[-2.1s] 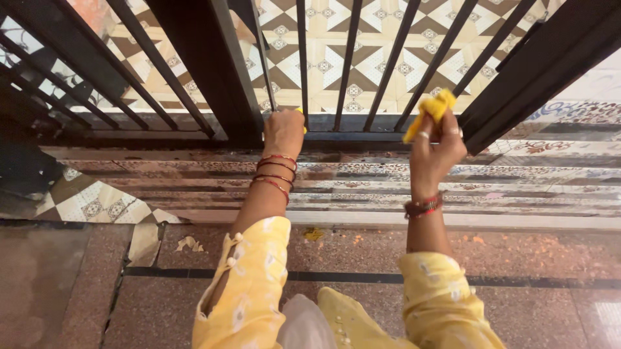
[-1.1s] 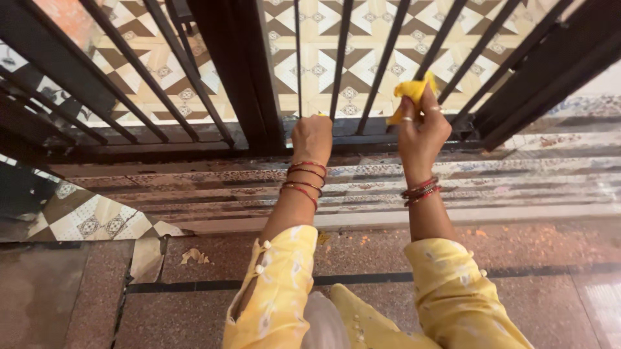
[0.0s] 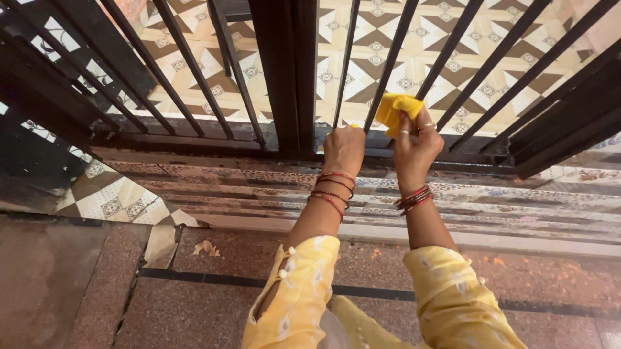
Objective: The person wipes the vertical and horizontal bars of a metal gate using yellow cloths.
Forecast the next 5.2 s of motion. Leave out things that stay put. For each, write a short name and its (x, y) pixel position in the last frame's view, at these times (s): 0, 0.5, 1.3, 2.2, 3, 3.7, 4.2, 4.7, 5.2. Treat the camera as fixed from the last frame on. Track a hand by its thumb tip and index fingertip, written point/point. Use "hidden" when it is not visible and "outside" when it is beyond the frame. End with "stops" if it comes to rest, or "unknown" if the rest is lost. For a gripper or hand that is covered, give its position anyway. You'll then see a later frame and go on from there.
yellow cloth with white tag: (353, 127) (354, 129) (386, 101) (347, 110) (359, 134) (361, 130) (352, 129) (349, 124) (343, 125)
yellow cloth: (397, 111) (409, 146) (412, 137) (411, 134) (410, 132) (336, 166) (439, 144) (528, 166) (505, 144)
left hand: (354, 136)/(356, 138) (353, 140)/(351, 129) (390, 103)/(378, 92) (346, 112)/(346, 103) (360, 146)/(351, 132) (357, 145)/(347, 128) (352, 143)/(345, 125) (351, 144)/(345, 144) (343, 145)/(337, 144)
right hand: (405, 111)/(409, 99) (413, 148)/(417, 135) (401, 154)/(401, 149) (401, 150)/(404, 146) (402, 151)/(405, 127) (346, 167)/(347, 142) (423, 166)/(428, 151) (525, 172)/(529, 161) (508, 150)/(514, 138)

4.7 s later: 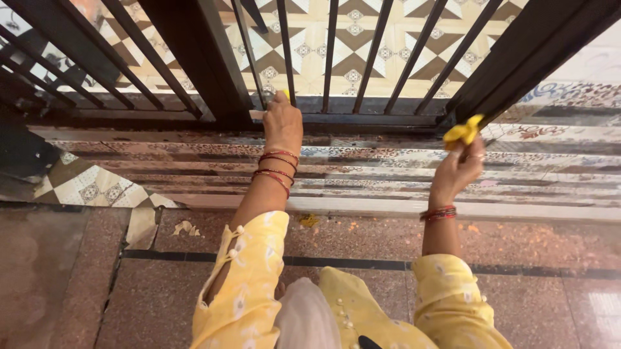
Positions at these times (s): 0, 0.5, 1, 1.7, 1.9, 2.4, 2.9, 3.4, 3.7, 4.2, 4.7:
yellow cloth with white tag: (285, 95) (280, 96) (284, 97) (247, 138) (183, 128) (160, 85) (107, 98) (129, 80) (158, 103) (104, 91) (108, 89)
yellow cloth: (463, 132) (441, 109) (428, 88) (316, 125) (284, 109) (295, 111) (294, 112) (285, 108) (285, 105) (283, 107) (288, 111)
left hand: (288, 115)/(283, 116) (281, 117)/(275, 116) (285, 116)/(281, 116) (241, 146)/(239, 129) (179, 135)/(176, 130) (157, 83)/(149, 68) (101, 105)/(91, 89) (119, 77)/(112, 68) (148, 101)/(148, 100) (102, 97)/(91, 89) (103, 96)/(94, 72)
right hand: (460, 138)/(464, 127) (443, 116)/(449, 103) (427, 95)/(432, 79) (313, 145)/(308, 126) (276, 133)/(272, 114) (284, 137)/(284, 107) (284, 138)/(283, 105) (273, 137)/(273, 105) (272, 132)/(273, 101) (273, 134)/(269, 101) (277, 137)/(273, 105)

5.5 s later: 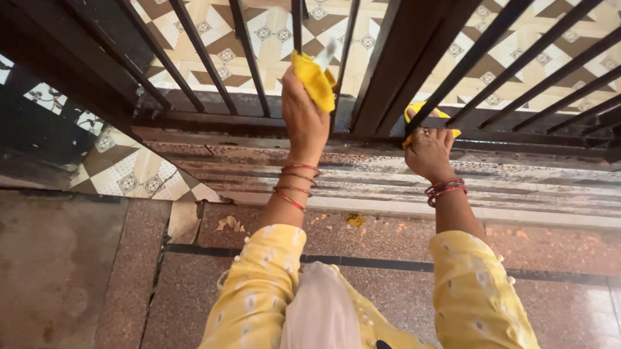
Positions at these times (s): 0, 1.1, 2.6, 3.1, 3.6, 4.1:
yellow cloth with white tag: (314, 81) (256, 66) (274, 131) (286, 71) (303, 93) (276, 102)
yellow cloth: (427, 120) (428, 117) (349, 93) (343, 105) (334, 49) (320, 86)
left hand: (320, 87)/(296, 61) (267, 73)/(238, 55) (272, 135)/(260, 116) (289, 78)/(274, 56) (303, 102)/(295, 82) (275, 115)/(267, 95)
right hand: (411, 146)/(411, 110) (409, 142)/(416, 111) (355, 99)/(369, 87) (343, 132)/(353, 107) (332, 66)/(347, 47) (324, 84)/(330, 76)

